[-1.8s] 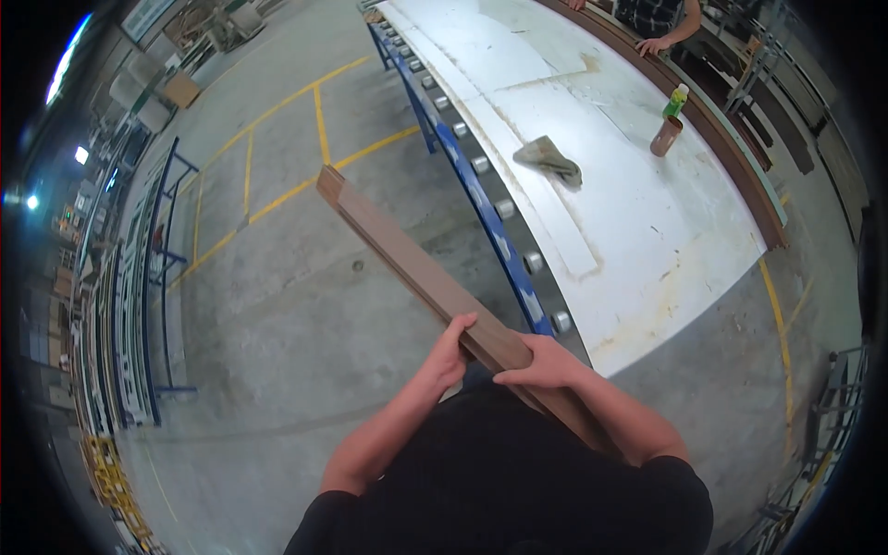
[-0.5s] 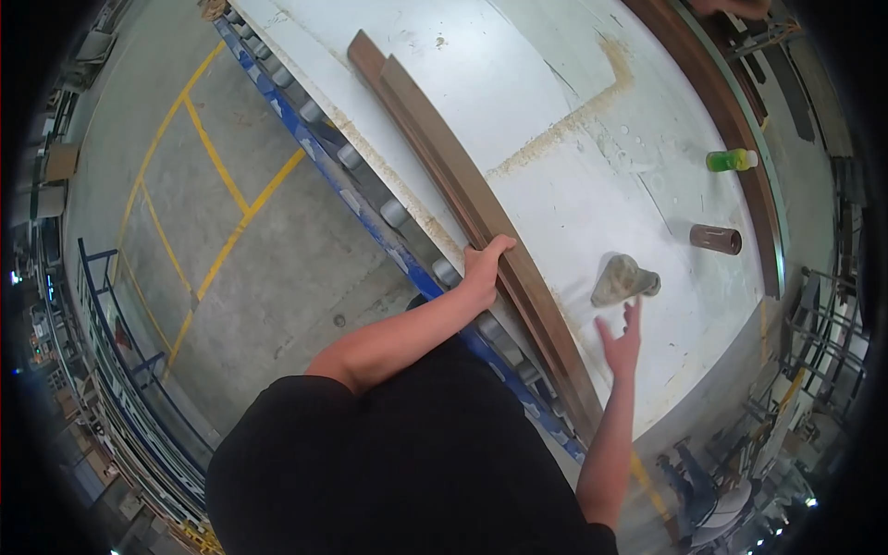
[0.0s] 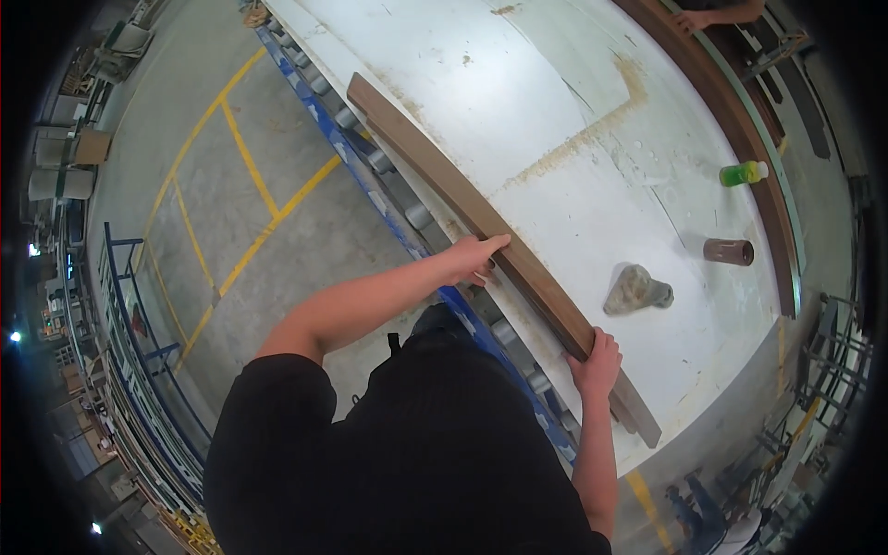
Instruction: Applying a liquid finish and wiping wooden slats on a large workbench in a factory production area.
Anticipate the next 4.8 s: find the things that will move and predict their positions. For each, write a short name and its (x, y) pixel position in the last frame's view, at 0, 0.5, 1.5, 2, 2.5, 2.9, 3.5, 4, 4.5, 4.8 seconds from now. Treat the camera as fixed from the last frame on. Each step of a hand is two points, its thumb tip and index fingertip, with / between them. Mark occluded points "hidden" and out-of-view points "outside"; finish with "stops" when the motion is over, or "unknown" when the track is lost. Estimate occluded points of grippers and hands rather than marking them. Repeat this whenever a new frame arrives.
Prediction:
bundle of grooved brown wooden slats: (508, 250) (495, 233) (484, 232) (498, 244) (493, 262) (477, 254) hidden (672, 280) (613, 262) (620, 260)
crumpled gray-beige rag: (637, 290) (637, 290) (637, 290) (637, 290) (637, 290) (637, 290) hidden hidden (662, 293) (634, 365)
left hand: (509, 235)/(499, 254) (443, 175)/(409, 184) (423, 140)/(407, 157) (482, 203)/(482, 214) (458, 217)/(473, 225) (443, 202)/(467, 201) unknown
right hand: (567, 358)/(595, 327) (538, 326)/(570, 301) (544, 342)/(571, 307) (502, 286)/(531, 252) (489, 308)/(519, 267) (475, 302)/(515, 265) unknown

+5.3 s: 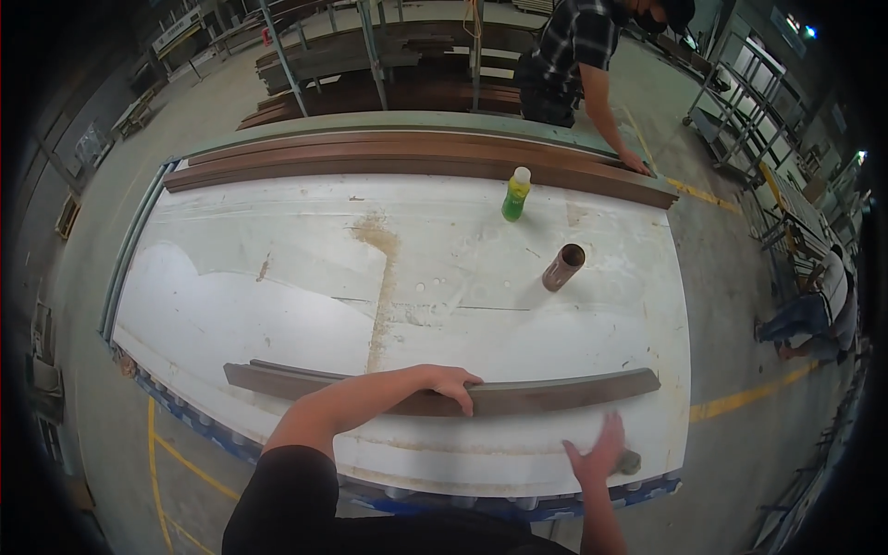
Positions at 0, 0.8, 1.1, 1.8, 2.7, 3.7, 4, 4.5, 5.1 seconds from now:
crumpled gray-beige rag: (624, 461) (624, 461) (612, 457) (618, 417) (577, 442) (391, 371) (409, 390) (500, 456) (526, 467)
green and yellow plastic bottle: (516, 194) (516, 194) (516, 194) (516, 194) (516, 194) (517, 203) (503, 367) (540, 491) (566, 512)
left hand: (468, 415)/(481, 391) (455, 415)/(455, 379) (449, 427)/(455, 402) (447, 426)/(463, 391) (536, 459)/(516, 425) (398, 378)/(399, 359) (404, 389)/(406, 366) (474, 430)/(506, 436) (504, 440)/(529, 449)
right hand: (566, 445)/(608, 414) (585, 421)/(619, 395) (594, 467)/(629, 454) (615, 423)/(610, 412) (575, 448)/(568, 444) (508, 200)/(526, 187) (499, 374)/(504, 357) (523, 493)/(529, 493) (554, 517)/(560, 513)

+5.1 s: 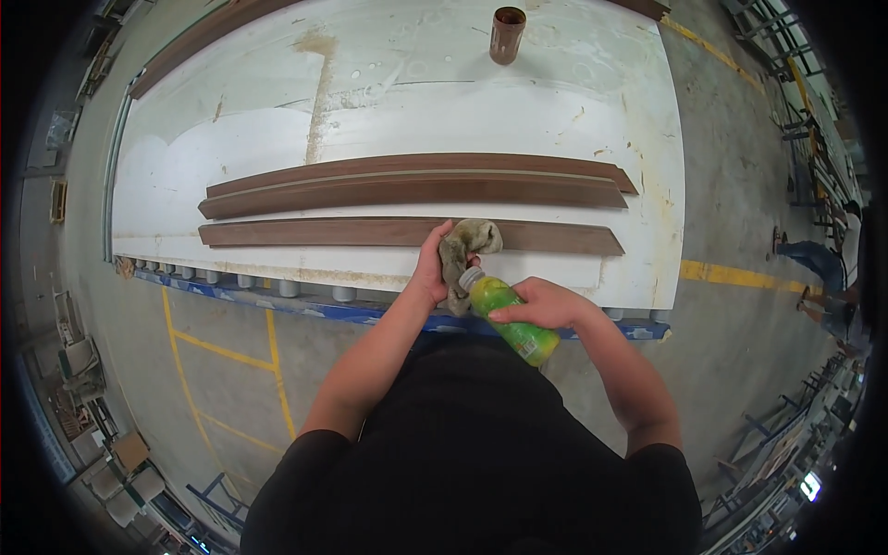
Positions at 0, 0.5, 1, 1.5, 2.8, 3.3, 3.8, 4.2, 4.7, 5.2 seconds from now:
flat brown wooden slat: (409, 232) (409, 232) (409, 232) (409, 232) (430, 235) (435, 236) (410, 237) (379, 237) (376, 243) (419, 253)
crumpled gray-beige rag: (466, 253) (409, 228) (451, 264) (546, 244) (591, 237) (644, 263) (570, 236) (429, 234) (503, 233) (566, 242)
green and yellow plastic bottle: (511, 318) (537, 93) (533, 85) stops
left hand: (444, 221)/(477, 235) (372, 201)/(416, 210) (427, 212)/(458, 247) (458, 227)/(444, 201) (397, 249)/(394, 214) (395, 250)/(393, 215) (371, 244)/(353, 207) (323, 245)/(310, 219) (328, 251)/(312, 225) (313, 255)/(295, 228)
right hand: (491, 320)/(507, 319) (518, 103)/(536, 86) (484, 221)/(479, 213) (548, 253)/(573, 220) (571, 230)/(580, 221) (646, 253)/(657, 248) (560, 231)/(568, 215) (416, 236)/(431, 216) (494, 229)/(501, 219) (560, 240)/(565, 226)

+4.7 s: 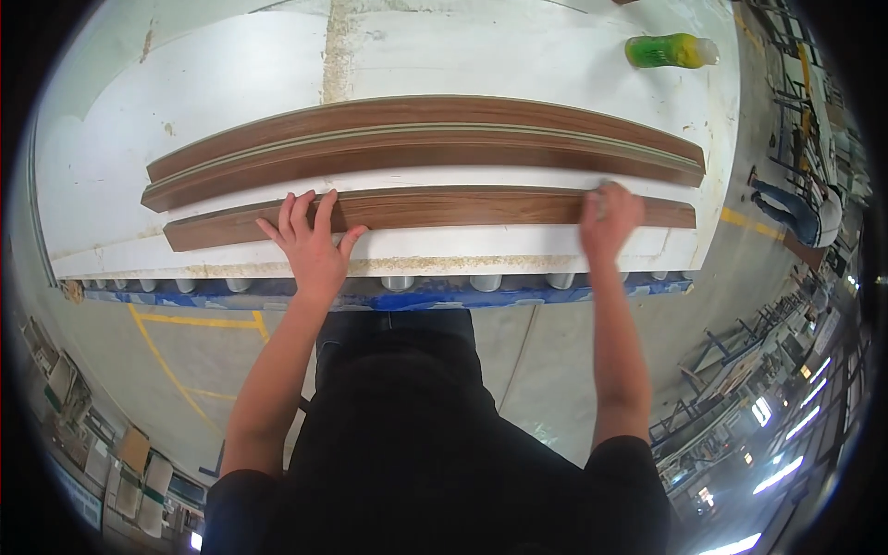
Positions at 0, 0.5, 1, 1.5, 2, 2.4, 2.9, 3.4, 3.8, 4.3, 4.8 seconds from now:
flat brown wooden slat: (430, 207) (493, 214) (509, 215) (428, 211) (342, 213) (341, 218) (293, 233) (339, 219) (297, 228) (305, 235) (344, 218)
crumpled gray-beige rag: (601, 204) (647, 213) (692, 241) (582, 201) (447, 206) (265, 216) (149, 241) (266, 209) (158, 243) (171, 238) (256, 218)
left hand: (364, 227)/(334, 195) (344, 239)/(305, 203) (334, 236)/(300, 202) (358, 235)/(331, 200) (223, 241)/(188, 225) (208, 243)/(185, 227) (165, 261)/(144, 252) (219, 269)/(185, 250) (185, 271)/(160, 257) (181, 296)/(163, 265) (212, 258)/(183, 240)
right hand: (588, 195)/(599, 188) (640, 208)/(647, 195) (705, 231)/(708, 231) (578, 199)/(587, 179) (448, 229)/(447, 184) (283, 229)/(254, 196) (163, 248)/(141, 230) (282, 229)/(255, 190) (177, 255)/(150, 238) (185, 245)/(168, 223) (271, 236)/(248, 206)

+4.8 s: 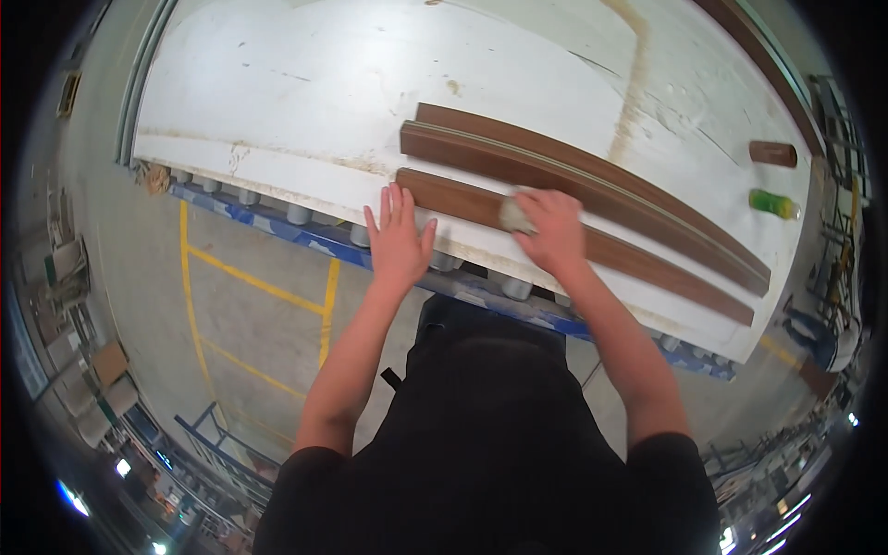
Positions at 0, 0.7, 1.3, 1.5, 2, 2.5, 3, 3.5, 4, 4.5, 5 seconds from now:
flat brown wooden slat: (590, 247) (563, 236) (614, 257) (607, 264) (615, 271) (685, 281) (675, 279) (680, 287) (745, 236) (716, 200) (687, 215)
crumpled gray-beige rag: (518, 212) (441, 197) (530, 221) (643, 268) (748, 326) (728, 300) (751, 325) (799, 314) (678, 225) (656, 221) (660, 231)
left hand: (431, 223)/(403, 190) (439, 229)/(407, 196) (445, 213)/(384, 184) (412, 212)/(358, 187) (409, 206)/(353, 182) (632, 287)/(654, 252) (640, 284)/(658, 255) (632, 290)/(658, 260) (673, 205)/(700, 177) (653, 166)/(677, 148) (622, 188)/(648, 165)
right hand: (520, 234)/(519, 199) (449, 212)/(442, 178) (540, 234)/(540, 212) (641, 276)/(647, 259) (748, 326)/(755, 319) (721, 306)/(735, 293) (751, 324)/(758, 320) (799, 313)/(804, 297) (679, 223)/(675, 202) (655, 220)/(652, 220) (656, 231)/(655, 224)

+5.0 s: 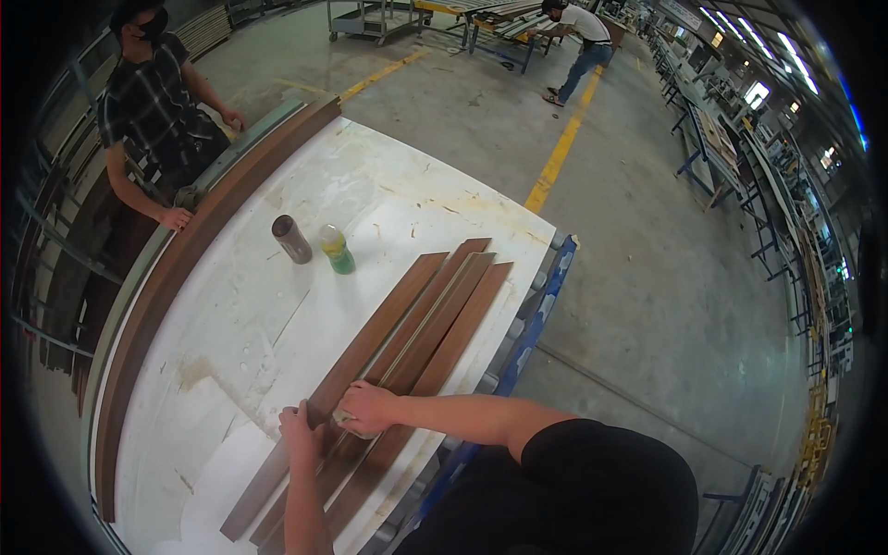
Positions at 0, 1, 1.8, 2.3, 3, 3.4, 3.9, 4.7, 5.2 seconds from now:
bundle of grooved brown wooden slats: (388, 375) (392, 389) (380, 403) stops
flat brown wooden slat: (413, 393) (413, 393) (413, 393) (397, 416) (406, 422) (414, 408) (421, 409) (389, 457) (407, 431)
crumpled gray-beige rag: (350, 413) (447, 344) (464, 277) (423, 368) (433, 375) (427, 377) (437, 360) (452, 405) (481, 374)
left hand: (322, 428)/(304, 401) (340, 455)/(322, 453) (334, 442)/(322, 441) (460, 394)/(441, 386) (467, 400)/(445, 390) (467, 402)/(446, 389) (467, 428)/(446, 410) (398, 480)/(373, 466) (391, 476)/(368, 460)
right hand: (343, 426)/(347, 413) (438, 326)/(437, 334) (458, 258)/(455, 265) (403, 360)/(406, 368) (405, 374)/(413, 379) (400, 373)/(411, 388) (421, 353)/(421, 360) (440, 404)/(445, 390) (474, 363)/(482, 352)

